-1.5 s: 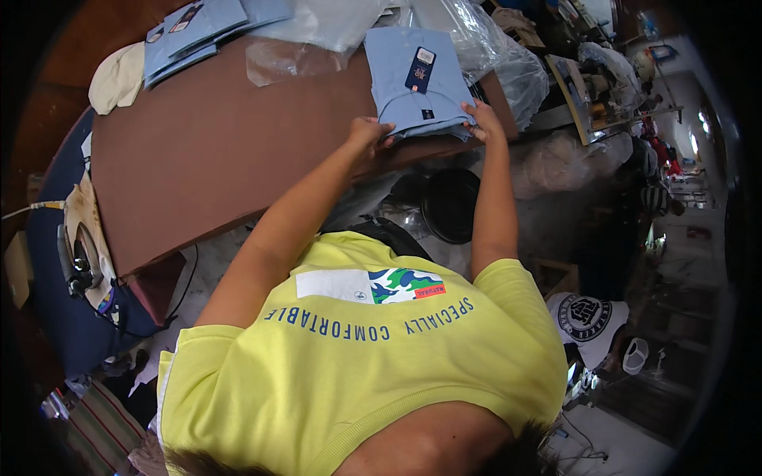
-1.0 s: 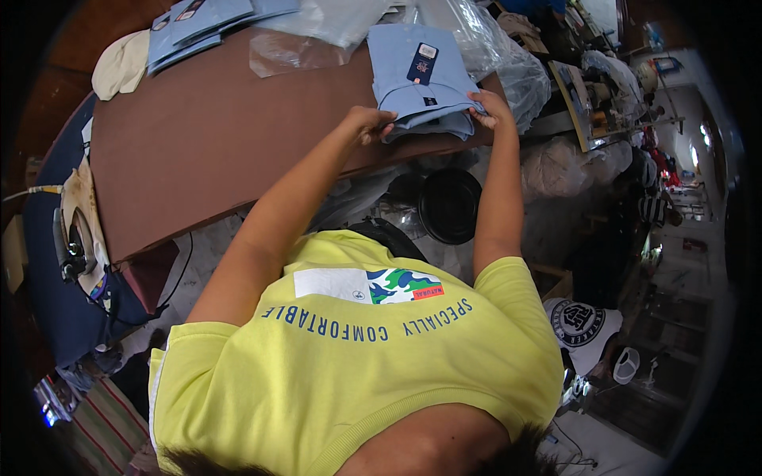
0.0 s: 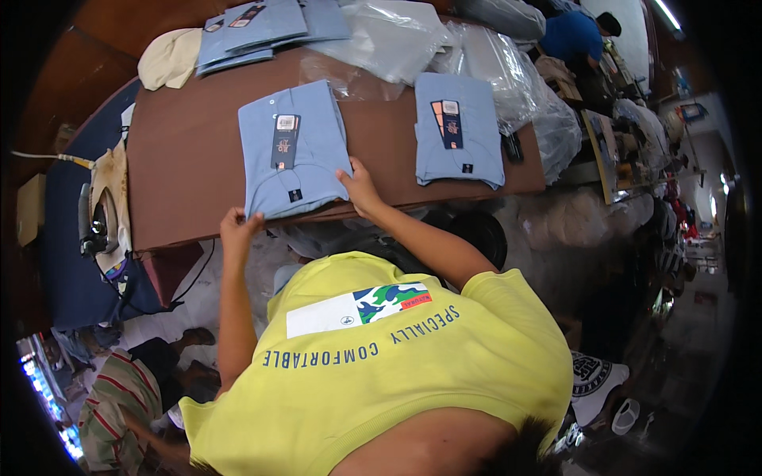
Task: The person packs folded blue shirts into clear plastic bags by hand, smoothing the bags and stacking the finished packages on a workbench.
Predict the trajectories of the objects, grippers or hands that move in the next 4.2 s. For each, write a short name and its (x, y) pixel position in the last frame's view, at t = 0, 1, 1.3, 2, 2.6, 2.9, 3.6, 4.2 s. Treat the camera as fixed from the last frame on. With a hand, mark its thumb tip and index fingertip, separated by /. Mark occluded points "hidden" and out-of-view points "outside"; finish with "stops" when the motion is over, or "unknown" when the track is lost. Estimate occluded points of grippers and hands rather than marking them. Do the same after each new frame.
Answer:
small clear plastic bag: (350, 80) (423, 71) (436, 90) (467, 93) (503, 106) (504, 116) (536, 127) (458, 87)
bundle of clear plastic bags: (381, 43) (377, 26) (382, 30) (389, 30) (390, 34) (390, 43) (393, 48) (367, 49)
left hand: (263, 213)/(254, 213) (414, 52)/(426, 30) (404, 40)/(420, 29) (405, 49)/(424, 38) (373, 37)/(392, 28) (372, 51)/(388, 42) (406, 74)/(412, 45) (443, 58)/(448, 55)
right hand: (340, 167)/(342, 156) (461, 53)/(461, 39) (473, 80)/(471, 75) (491, 82)/(488, 79) (531, 106)/(529, 104) (537, 114)/(535, 114) (565, 129)/(562, 124) (520, 109)/(512, 102)

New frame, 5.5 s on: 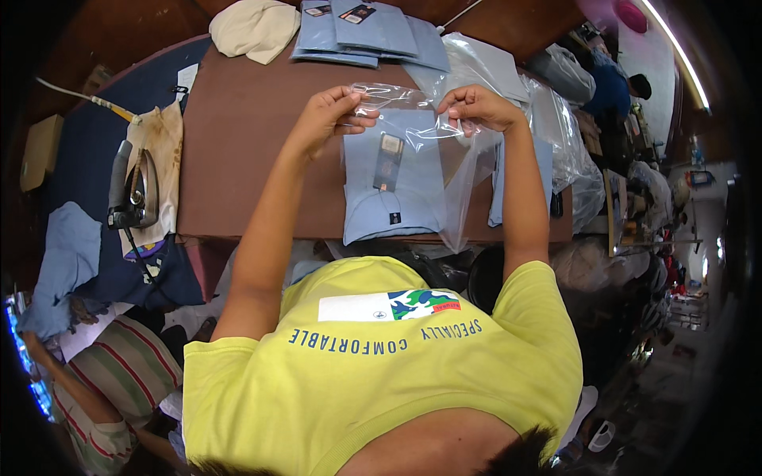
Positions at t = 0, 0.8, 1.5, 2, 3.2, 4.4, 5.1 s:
small clear plastic bag: (417, 143) (460, 147) (444, 135) (385, 155) (291, 146) (277, 99) (315, 55)
pile of bagged blue shirts: (367, 33) (367, 33) (367, 33) (367, 33) (367, 33) (367, 31) (383, 27)
left hand: (357, 94)/(367, 96) (392, 103)/(393, 94) (368, 130)/(372, 122) (352, 186)/(340, 178) (244, 172)/(226, 163) (247, 148)/(242, 144) (285, 77)/(275, 77)
right hand: (450, 113)/(440, 113) (480, 112)/(466, 110) (453, 88)/(452, 79) (429, 130)/(433, 132) (463, 147)/(457, 141) (320, 62)/(316, 54) (339, 23)/(340, 17)

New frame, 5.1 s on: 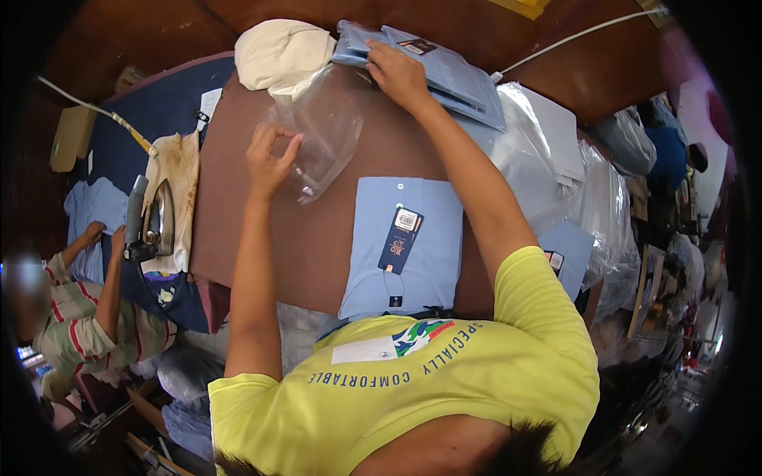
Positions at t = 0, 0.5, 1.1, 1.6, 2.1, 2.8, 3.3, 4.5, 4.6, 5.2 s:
small clear plastic bag: (319, 131) (295, 129) (312, 148) stops
bundle of clear plastic bags: (526, 167) (526, 167) (510, 176) (555, 206) (511, 220) (609, 298) (526, 277) (505, 308) (506, 312) (474, 332)
clear plastic bag: hidden hidden hidden hidden hidden hidden (522, 271) (561, 369) (563, 371) (551, 292)
left hand: (296, 138)/(284, 139) (270, 160)/(260, 150) (368, 168)/(345, 143) (508, 227)/(526, 202) (519, 177)/(544, 160) (536, 257)/(537, 229) (485, 217)/(477, 210) (484, 254)/(512, 229) (481, 263)/(513, 249) (496, 273)/(485, 276)
right hand: (368, 66)/(369, 58) (402, 152)/(404, 138) (544, 191)/(571, 197) (577, 191)/(575, 180) (503, 253)/(516, 231) (634, 285)/(647, 256) (492, 299)/(499, 292) (611, 373)/(615, 368) (616, 379)/(620, 373) (607, 319)/(607, 313)

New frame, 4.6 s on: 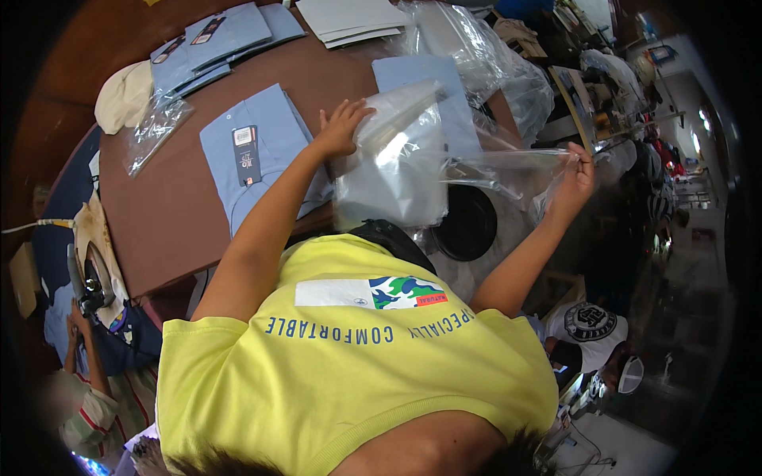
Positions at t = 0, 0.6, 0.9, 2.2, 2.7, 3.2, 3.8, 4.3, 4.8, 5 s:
bundle of clear plastic bags: (393, 161) (351, 182) (339, 200) (367, 219) (310, 228) (206, 210) (157, 162) (128, 169) stops
clear plastic bag: (502, 181) (459, 138) (440, 140) (443, 169) (387, 178) (369, 131) (368, 106) (278, 82) (215, 61) (195, 37)
left hand: (350, 140)/(370, 109) (342, 125)/(340, 137) (324, 151)/(326, 153) (353, 201)/(351, 198) (282, 203)/(288, 207) (135, 198)/(145, 192) (100, 121)/(97, 123) (224, 75)/(230, 67) (154, 52)/(154, 46) (110, 25)/(112, 17)
right hand: (571, 152)/(570, 143) (536, 129)/(533, 125) (502, 138)/(500, 136) (385, 131)/(394, 124) (365, 144)/(372, 146) (386, 74)/(388, 81) (398, 65)/(394, 66) (301, 21)/(300, 19) (256, 8)/(256, 3) outside

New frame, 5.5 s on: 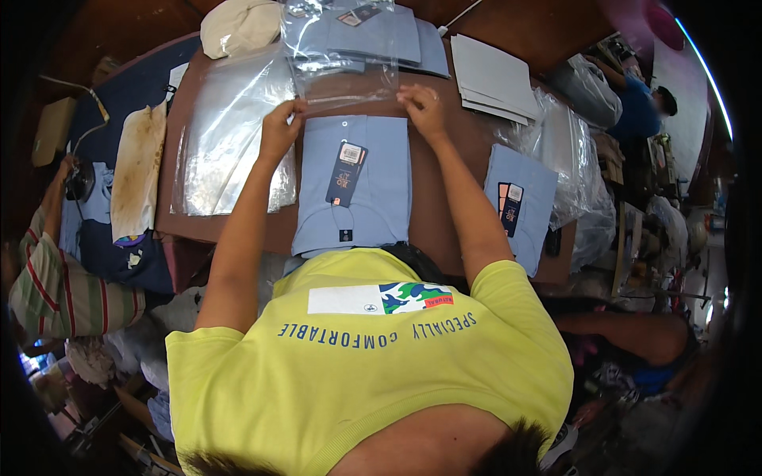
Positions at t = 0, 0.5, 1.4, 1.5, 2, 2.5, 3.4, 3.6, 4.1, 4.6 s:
clear plastic bag: (342, 54) (356, 73) (368, 82) (368, 83) (368, 84) (367, 86) (359, 89) (356, 91) (358, 107) (357, 142)
left hand: (299, 112)/(302, 106) (307, 138)/(307, 133) (305, 134)/(303, 130) (308, 123)/(302, 131) (309, 120)/(313, 122) (298, 117)/(305, 127) (309, 149)/(303, 145) (317, 152)/(309, 144) (309, 172)/(302, 165) (309, 219)/(301, 203)
right hand: (400, 97)/(401, 93) (409, 141)/(408, 135) (403, 151)/(403, 148) (404, 153)/(403, 149) (405, 153)/(404, 150) (406, 152)/(405, 148) (414, 151)/(412, 147) (418, 145)/(415, 141) (415, 181)/(413, 175) (416, 213)/(414, 207)

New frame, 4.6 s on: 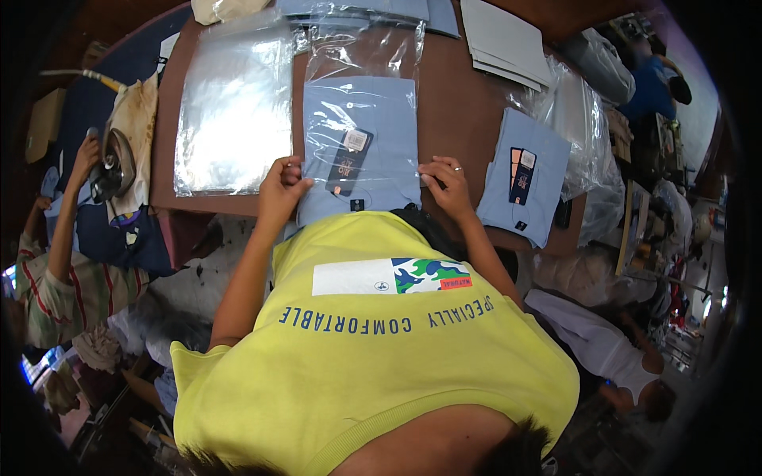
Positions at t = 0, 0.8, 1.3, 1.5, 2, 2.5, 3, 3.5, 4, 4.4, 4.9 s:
left hand: (311, 183)/(302, 166) (341, 193)/(331, 173) (350, 196)/(341, 173) (353, 191)/(341, 170) (344, 174)/(334, 158) (326, 171)/(327, 164) (319, 148)/(316, 141) (330, 176)/(328, 156) (308, 166)/(310, 159) (323, 165)/(323, 155) (306, 162)/(317, 153)
right hand: (425, 176)/(422, 170) (424, 171)/(422, 163) (423, 167)/(422, 163) (421, 170)/(421, 164) (402, 158)/(403, 152) (364, 185)/(356, 177) (366, 187)/(355, 177) (409, 168)/(405, 162) (412, 163)/(411, 158) stops

